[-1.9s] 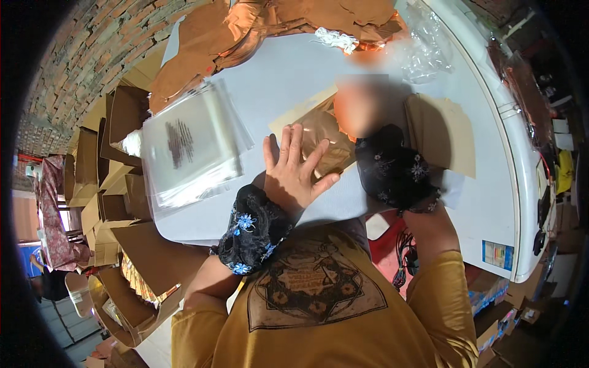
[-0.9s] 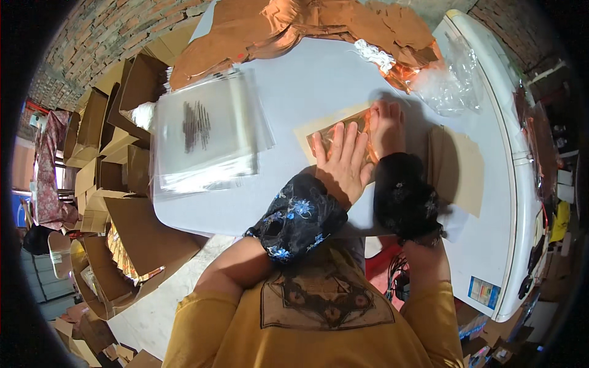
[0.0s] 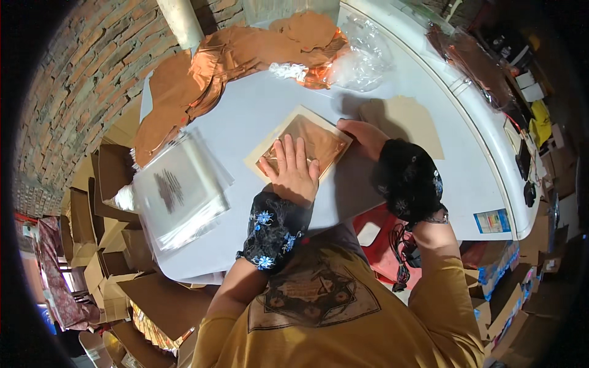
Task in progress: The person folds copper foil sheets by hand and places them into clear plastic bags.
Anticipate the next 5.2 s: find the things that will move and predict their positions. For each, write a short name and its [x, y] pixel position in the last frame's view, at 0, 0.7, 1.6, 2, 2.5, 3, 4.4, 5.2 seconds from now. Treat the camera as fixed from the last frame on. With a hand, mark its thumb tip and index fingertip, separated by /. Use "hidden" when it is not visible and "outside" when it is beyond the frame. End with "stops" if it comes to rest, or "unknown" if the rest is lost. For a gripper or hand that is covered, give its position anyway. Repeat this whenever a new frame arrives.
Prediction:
copper foil sheet: [305, 151] [302, 147] [309, 150] [310, 149] [308, 149] [260, 110] [275, 139] [293, 170]
tan cardboard backing card: [301, 150] [301, 150] [301, 150] [301, 150] [301, 150] [293, 141] [302, 73] [302, 73]
left hand: [315, 162]/[300, 139] [316, 161]/[300, 137] [255, 168]/[258, 151] [265, 167]/[267, 147] [277, 151]/[274, 147] [221, 128]/[222, 122] [243, 150]/[242, 145] [267, 174]/[252, 156]
right hand: [341, 125]/[334, 130] [328, 156]/[324, 151] [332, 159]/[329, 148] [330, 160]/[329, 149] [331, 152]/[328, 146] [335, 135]/[324, 136] [293, 128]/[301, 124] [320, 158]/[307, 143]

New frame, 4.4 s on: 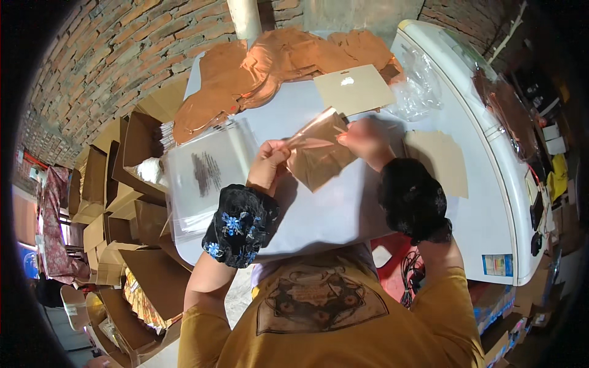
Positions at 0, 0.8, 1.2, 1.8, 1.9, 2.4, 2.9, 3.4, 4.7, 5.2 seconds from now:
copper foil sheet: [320, 149] [331, 182] [326, 188] [332, 208] [333, 208] [335, 205] [336, 204] [342, 177] [317, 154] [325, 180]
left hand: [287, 153]/[286, 148] [309, 181]/[293, 161] [313, 236]/[315, 206] [285, 205]/[292, 179] [290, 191]/[295, 162] [297, 192]/[305, 174] [296, 187]/[307, 170] [320, 214]/[309, 189] [300, 196]/[295, 188] [300, 225]/[304, 216]
right hand: [340, 143]/[348, 141] [357, 175]/[348, 159] [352, 178]/[346, 172] [354, 176]/[348, 172] [353, 177]/[346, 172] [371, 177]/[362, 170] [367, 241]/[374, 234] [377, 150]/[375, 144] [346, 183]/[346, 169] [372, 204]/[367, 203]

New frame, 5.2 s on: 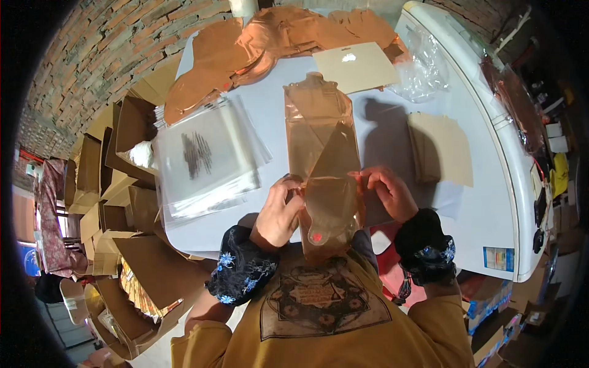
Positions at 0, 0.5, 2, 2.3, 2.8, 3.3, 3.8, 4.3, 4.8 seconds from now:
left hand: [296, 209]/[300, 200] [299, 212]/[309, 202] [317, 190]/[322, 169] [310, 184]/[314, 156] [306, 176]/[320, 153] [301, 172]/[315, 153] [298, 170]/[308, 152] [310, 177]/[311, 153] [317, 176]/[318, 150]
right hand: [374, 188]/[369, 186] [325, 230]/[333, 178] [361, 197]/[352, 189] [350, 208]/[344, 193] [341, 223]/[333, 204] [319, 213]/[315, 187] [332, 217]/[322, 190] [345, 219]/[336, 194] [343, 220]/[336, 197]

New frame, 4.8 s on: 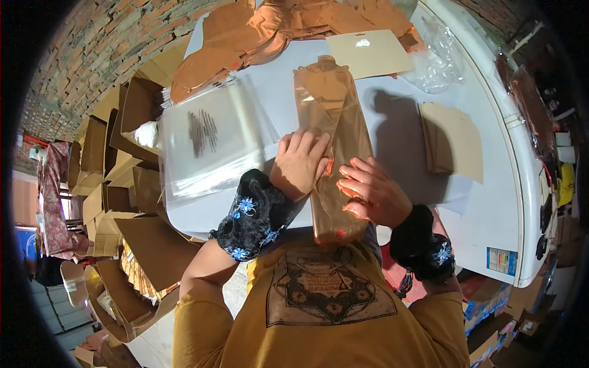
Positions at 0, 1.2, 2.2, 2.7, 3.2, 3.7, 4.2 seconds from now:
left hand: [326, 159]/[329, 133] [327, 162]/[331, 139] [327, 165]/[330, 141] [327, 167]/[329, 141] [322, 160]/[330, 137] [295, 200]/[316, 183] [296, 205]/[310, 186]
right hand: [350, 207]/[345, 183] [347, 204]/[338, 175] [318, 130]/[305, 105] [337, 100]/[322, 79] [356, 202]/[346, 179] [357, 201]/[347, 179] [434, 162]/[446, 142]

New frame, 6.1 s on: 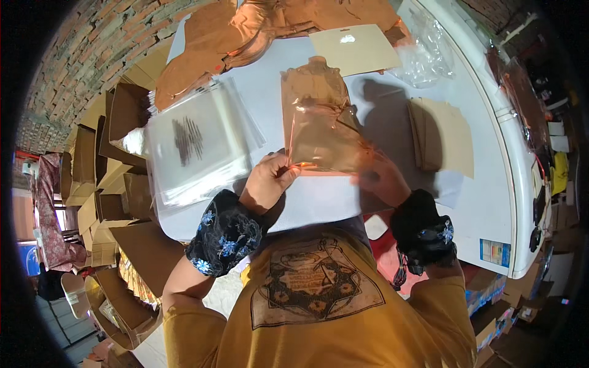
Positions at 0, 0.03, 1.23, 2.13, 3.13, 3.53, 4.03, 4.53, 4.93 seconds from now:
left hand: [297, 174]/[295, 167] [297, 172]/[294, 167] [291, 154]/[281, 147] [290, 167]/[288, 152] [325, 195]/[328, 165] [324, 196]/[328, 166] [325, 199]/[329, 169] [323, 194]/[327, 166] [319, 180]/[325, 161]
right hand: [353, 178]/[353, 162] [352, 175]/[352, 162] [347, 149]/[358, 156] [346, 149]/[360, 152] [334, 171]/[344, 144] [344, 167]/[346, 131] [344, 123]/[343, 100] [361, 174]/[355, 163] [357, 173]/[355, 167]

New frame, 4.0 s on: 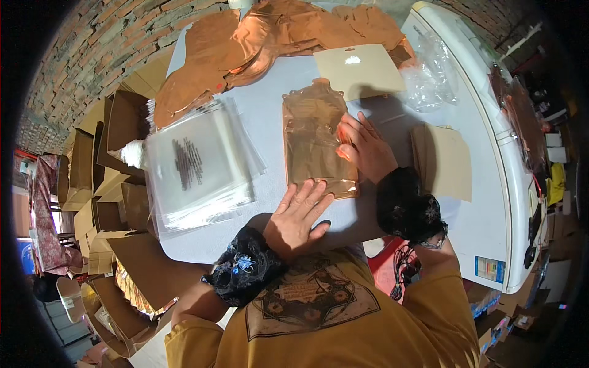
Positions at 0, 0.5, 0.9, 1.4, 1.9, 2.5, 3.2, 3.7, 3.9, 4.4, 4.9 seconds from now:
copper foil sheet: [319, 142] [318, 143] [319, 143] [318, 142] [319, 140] [314, 163] [313, 172] [316, 177] [316, 176] [314, 155] [310, 149]
left hand: [325, 225]/[330, 196] [324, 221]/[329, 193] [320, 207]/[326, 188] [313, 206]/[325, 187] [313, 202]/[325, 185] [318, 223]/[321, 213] [293, 215]/[298, 185] [290, 208]/[300, 186] [291, 206]/[299, 186] [291, 186]/[288, 180] [284, 157]/[279, 164]
right hand: [346, 148]/[345, 125] [361, 200]/[356, 190] [357, 199]/[355, 194] [352, 194]/[354, 192] [349, 193]/[352, 191] [351, 189]/[342, 179] [352, 193]/[344, 185] [345, 194]/[342, 172] [344, 195]/[341, 173] [347, 174]/[344, 169] [341, 149]/[343, 159]

